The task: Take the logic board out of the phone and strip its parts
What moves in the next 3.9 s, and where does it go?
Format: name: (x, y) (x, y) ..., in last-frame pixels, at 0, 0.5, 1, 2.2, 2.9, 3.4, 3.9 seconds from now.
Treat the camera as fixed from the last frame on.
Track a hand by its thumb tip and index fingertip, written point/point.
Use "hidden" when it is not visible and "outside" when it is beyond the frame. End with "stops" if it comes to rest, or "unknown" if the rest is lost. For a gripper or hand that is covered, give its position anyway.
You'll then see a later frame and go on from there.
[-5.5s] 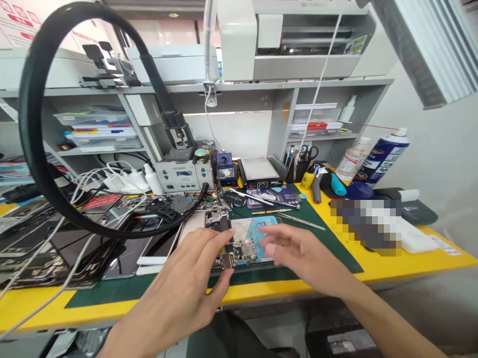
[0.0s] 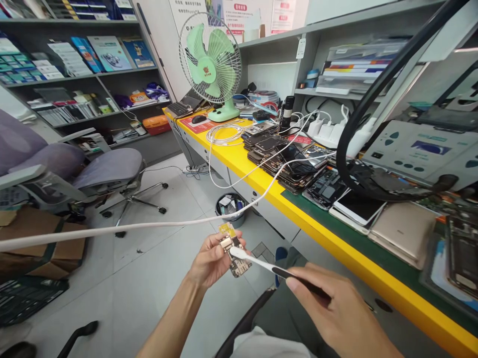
phone logic board: (235, 253) (235, 252) (236, 254) (235, 255) (231, 256) (234, 261) (238, 265)
black and white toothbrush: (278, 271) (277, 262) (280, 277) (281, 273) (274, 268) (275, 270) (290, 278)
left hand: (222, 249)/(238, 235) (224, 248)/(239, 236) (224, 252)/(240, 239) (226, 254)/(239, 239) (223, 249)/(239, 243) (223, 252)/(238, 248) (230, 274)/(238, 246)
right hand: (291, 282)/(280, 278) (291, 279)/(281, 275) (293, 285)/(284, 287) (294, 284)/(283, 282) (285, 279)/(278, 283) (288, 280)/(280, 284) (301, 290)/(288, 285)

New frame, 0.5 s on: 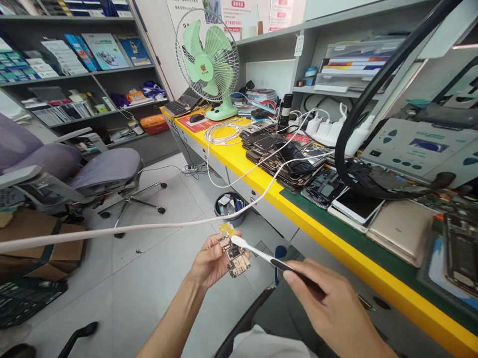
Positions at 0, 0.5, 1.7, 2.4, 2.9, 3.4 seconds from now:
phone logic board: (235, 253) (235, 254) (234, 256) (230, 256) (233, 261) (237, 265)
black and white toothbrush: (276, 263) (279, 277) (280, 273) (274, 268) (274, 270) (288, 278)
left hand: (222, 249)/(238, 236) (223, 252)/(239, 239) (224, 254)/(238, 240) (222, 250)/(238, 243) (222, 253)/(237, 248) (229, 275)/(237, 246)
right hand: (291, 279)/(280, 275) (293, 285)/(284, 286) (294, 284)/(283, 282) (285, 279)/(278, 283) (288, 280)/(279, 283) (300, 290)/(287, 285)

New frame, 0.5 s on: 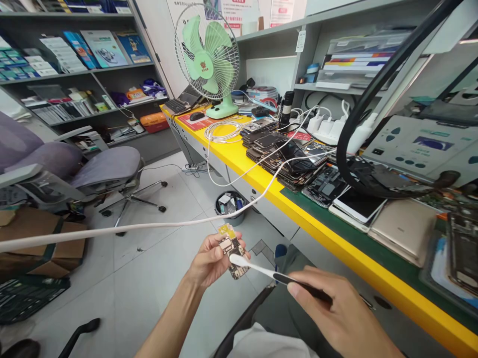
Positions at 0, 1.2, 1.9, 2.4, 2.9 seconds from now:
phone logic board: (234, 254) (233, 255) (229, 256) (232, 260) (236, 265)
black and white toothbrush: (278, 276) (279, 272) (273, 267) (273, 269) (287, 278)
left hand: (222, 252)/(238, 238) (223, 254)/(237, 239) (221, 249)/(237, 242) (221, 252)/(236, 247) (227, 274)/(236, 245)
right hand: (291, 284)/(283, 285) (293, 283)/(282, 281) (284, 278)/(277, 282) (287, 279)/(278, 282) (299, 289)/(286, 284)

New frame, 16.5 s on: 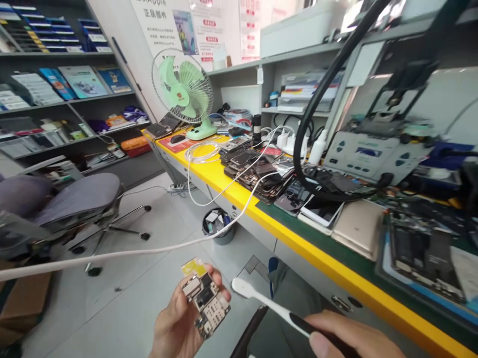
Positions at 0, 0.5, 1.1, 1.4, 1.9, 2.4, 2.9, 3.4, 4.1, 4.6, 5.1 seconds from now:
phone logic board: (207, 300) (296, 314) outside outside outside outside outside outside outside outside outside

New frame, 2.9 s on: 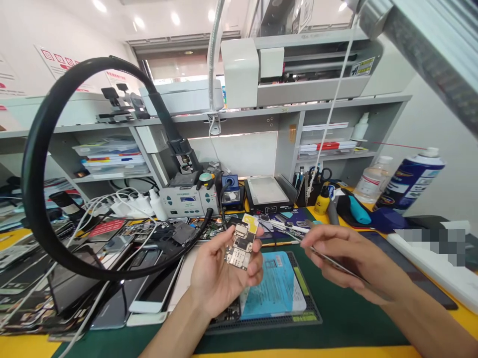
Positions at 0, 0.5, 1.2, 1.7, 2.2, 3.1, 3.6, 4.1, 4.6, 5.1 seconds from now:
phone logic board: (243, 243) (240, 237) (241, 235) (238, 238) (238, 238) (239, 239) (238, 240) (237, 238) stops
long metal tweezers: (344, 268) (348, 245) (346, 237) (327, 260) (323, 274) (328, 281) (324, 282) (300, 304) (315, 296) (294, 300)
left hand: (236, 227)/(263, 231) (234, 226)/(257, 228) (236, 225)/(254, 226) (234, 232)/(257, 230) (234, 231)/(254, 227) (234, 231)/(254, 228) (234, 232)/(252, 229) (231, 230)/(247, 228) (229, 230)/(248, 228) (227, 232)/(244, 227)
right hand: (313, 243)/(305, 250) (307, 246)/(291, 238) (294, 241)/(281, 244) (273, 250)/(266, 243) (270, 256)/(268, 251) (270, 262)/(267, 256) (272, 263)/(267, 254) (268, 281)/(269, 268) (270, 277)/(270, 270) (269, 279)/(274, 272)

